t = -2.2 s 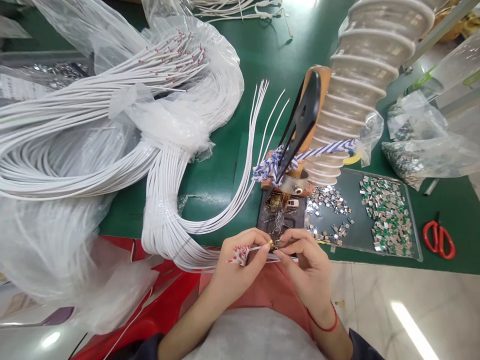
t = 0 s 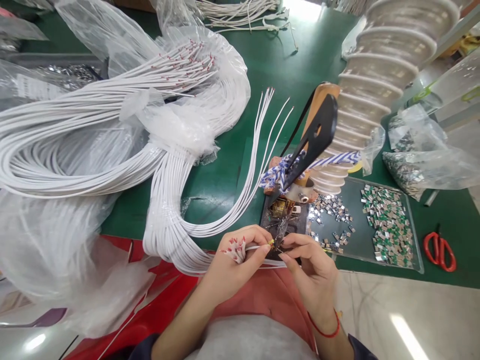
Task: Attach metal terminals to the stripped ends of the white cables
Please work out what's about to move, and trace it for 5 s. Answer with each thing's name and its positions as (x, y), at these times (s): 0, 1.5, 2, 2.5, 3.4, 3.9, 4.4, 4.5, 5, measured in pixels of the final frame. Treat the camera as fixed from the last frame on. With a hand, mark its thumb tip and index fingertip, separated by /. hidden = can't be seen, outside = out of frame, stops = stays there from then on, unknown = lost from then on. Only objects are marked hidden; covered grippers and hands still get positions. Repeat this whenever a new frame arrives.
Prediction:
small yellow tool: (271, 242) (276, 260) (272, 279) (268, 302) hidden hidden (274, 256) stops
small metal terminal: (279, 247) (283, 263) (282, 268) hidden hidden hidden hidden hidden hidden
left hand: (267, 246)/(266, 259) (271, 261)/(270, 277) (275, 272)/(282, 285) (282, 275)/(279, 294) (282, 280)/(269, 305) (268, 259)/(276, 262) (273, 265)/(278, 270) stops
right hand: (285, 253)/(286, 263) (290, 260)/(291, 269) (287, 273)/(278, 276) (315, 284)/(313, 289) (282, 276)/(281, 281) (304, 256)/(300, 264) (316, 238)/(318, 243) (316, 239)/(317, 243) (328, 237)/(324, 241)

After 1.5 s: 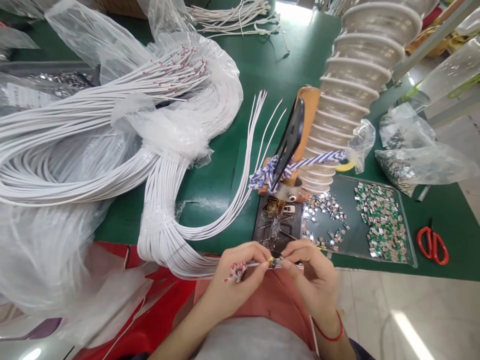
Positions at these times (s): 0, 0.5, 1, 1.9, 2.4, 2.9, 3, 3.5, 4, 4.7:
small yellow tool: (271, 260) (267, 279) (263, 302) hidden hidden (269, 256) (269, 256) (271, 257) (268, 255) (266, 251)
small metal terminal: hidden hidden hidden hidden hidden hidden (308, 236) (315, 233) (274, 260) (269, 256)
left hand: (266, 262)/(265, 277) (270, 272)/(278, 285) (276, 275)/(275, 294) (277, 280)/(264, 305) (263, 259)/(271, 263) (268, 265)/(273, 270) (268, 264)/(274, 270) (269, 267)/(275, 272) (265, 259)/(269, 268) (259, 253)/(261, 265)
right hand: (284, 260)/(285, 268) (281, 273)/(273, 276) (309, 283)/(308, 288) (277, 276)/(276, 281) (298, 255)/(295, 264) (311, 237)/(314, 242) (311, 237)/(313, 242) (323, 235)/(319, 239) (278, 260)/(270, 264) (274, 257)/(268, 260)

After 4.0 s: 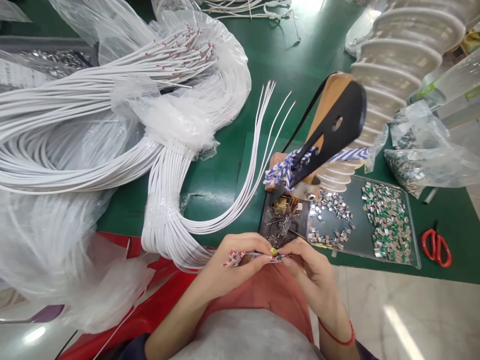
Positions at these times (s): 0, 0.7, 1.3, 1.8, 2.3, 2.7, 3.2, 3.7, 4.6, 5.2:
small yellow tool: (274, 252) (271, 247) (274, 245) (274, 242) stops
small metal terminal: (281, 257) (275, 252) (280, 250) (281, 247) (280, 248) (280, 247) (281, 244) (279, 247) (278, 250) (279, 245)
left hand: (271, 256)/(274, 265) (265, 249)/(266, 261) (265, 250)/(269, 261) (267, 247)/(270, 259) (267, 249)/(270, 259) (267, 246)/(272, 256) stops
right hand: (284, 257)/(276, 260) (280, 254)/(274, 256) (309, 251)/(300, 262) (297, 248)/(291, 253) (286, 251)/(290, 261) (285, 253)/(289, 263) (285, 251)/(288, 260) (282, 254)/(286, 267) (282, 252)/(286, 266) (282, 250)/(287, 265)

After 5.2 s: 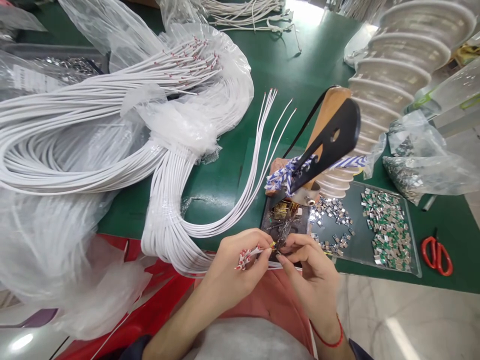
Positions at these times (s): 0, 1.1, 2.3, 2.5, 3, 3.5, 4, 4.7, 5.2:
bundle of white cables: (166, 228) (167, 229) (168, 229) (166, 228) (163, 234) (162, 243) (163, 243) (165, 233) (166, 230)
small yellow tool: (273, 245) (271, 246) (279, 260) (285, 268) (314, 307) (281, 347) (279, 322) (277, 292) (278, 257)
small metal terminal: (279, 250) (276, 253) (284, 263) (292, 273) hidden hidden hidden hidden hidden
left hand: (265, 250)/(268, 263) (265, 248)/(269, 264) (273, 263)/(274, 279) (282, 270)/(285, 286) (311, 312)/(310, 323) (310, 338)/(293, 333) (295, 323)/(284, 339) (278, 281)/(279, 293) (274, 267)/(280, 270)
right hand: (282, 255)/(286, 271) (279, 253)/(283, 268) (289, 264)/(284, 267) (295, 275)/(289, 276) (324, 305)/(320, 314) (284, 312)/(279, 317) (295, 294)/(296, 299) (286, 283)/(284, 295) (339, 237)/(339, 242)

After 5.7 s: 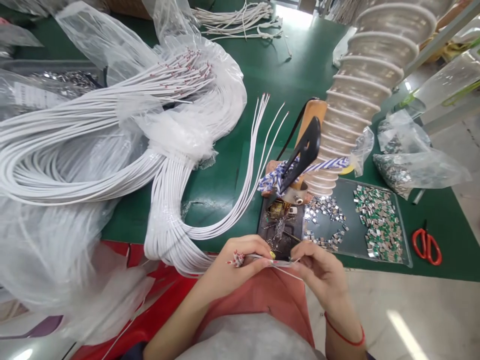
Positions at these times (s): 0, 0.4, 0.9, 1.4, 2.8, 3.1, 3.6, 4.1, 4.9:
small yellow tool: (272, 255) (273, 250) (272, 250) (271, 243) stops
small metal terminal: (291, 260) (278, 255) (276, 255) (278, 247) stops
left hand: (273, 259)/(274, 267) (269, 255)/(270, 264) (266, 252)/(266, 262) (264, 248)/(266, 261) (263, 250)/(266, 259) (265, 249)/(266, 260) stops
right hand: (295, 259)/(294, 264) (280, 256)/(277, 258) (278, 257)/(275, 257) (288, 250)/(286, 256) (292, 252)/(289, 254) (284, 255)/(284, 262) (283, 255)/(281, 261) (282, 253)/(281, 261) (280, 252)/(280, 261)

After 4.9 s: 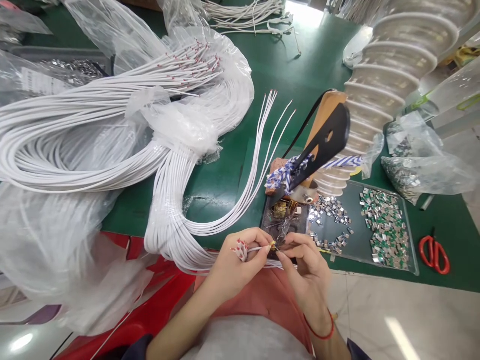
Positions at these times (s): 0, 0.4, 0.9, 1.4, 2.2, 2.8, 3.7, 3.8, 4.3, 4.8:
small yellow tool: (273, 245) (273, 244) (272, 248) (294, 290) (280, 326) (277, 296) (273, 256) (274, 256) (274, 252) (273, 252)
small metal terminal: (278, 249) (278, 248) (277, 254) (313, 272) hidden hidden hidden hidden hidden hidden
small metal terminal: hidden hidden hidden hidden hidden hidden (307, 239) (291, 255) (279, 257) (277, 257)
left hand: (271, 249)/(268, 258) (271, 249)/(268, 256) (267, 252)/(266, 261) (293, 294)/(308, 294) (298, 309)/(279, 328) (278, 277)/(280, 282) (276, 258)/(277, 270) (276, 259)/(275, 271) (271, 254)/(270, 265) (268, 254)/(268, 265)
right hand: (282, 252)/(282, 262) (282, 251)/(282, 261) (282, 258)/(283, 268) (319, 266)/(320, 275) (280, 299)/(284, 308) (282, 273)/(287, 287) (311, 248)/(305, 245) (298, 259)/(294, 259) (281, 259)/(278, 261) (280, 260)/(277, 263)

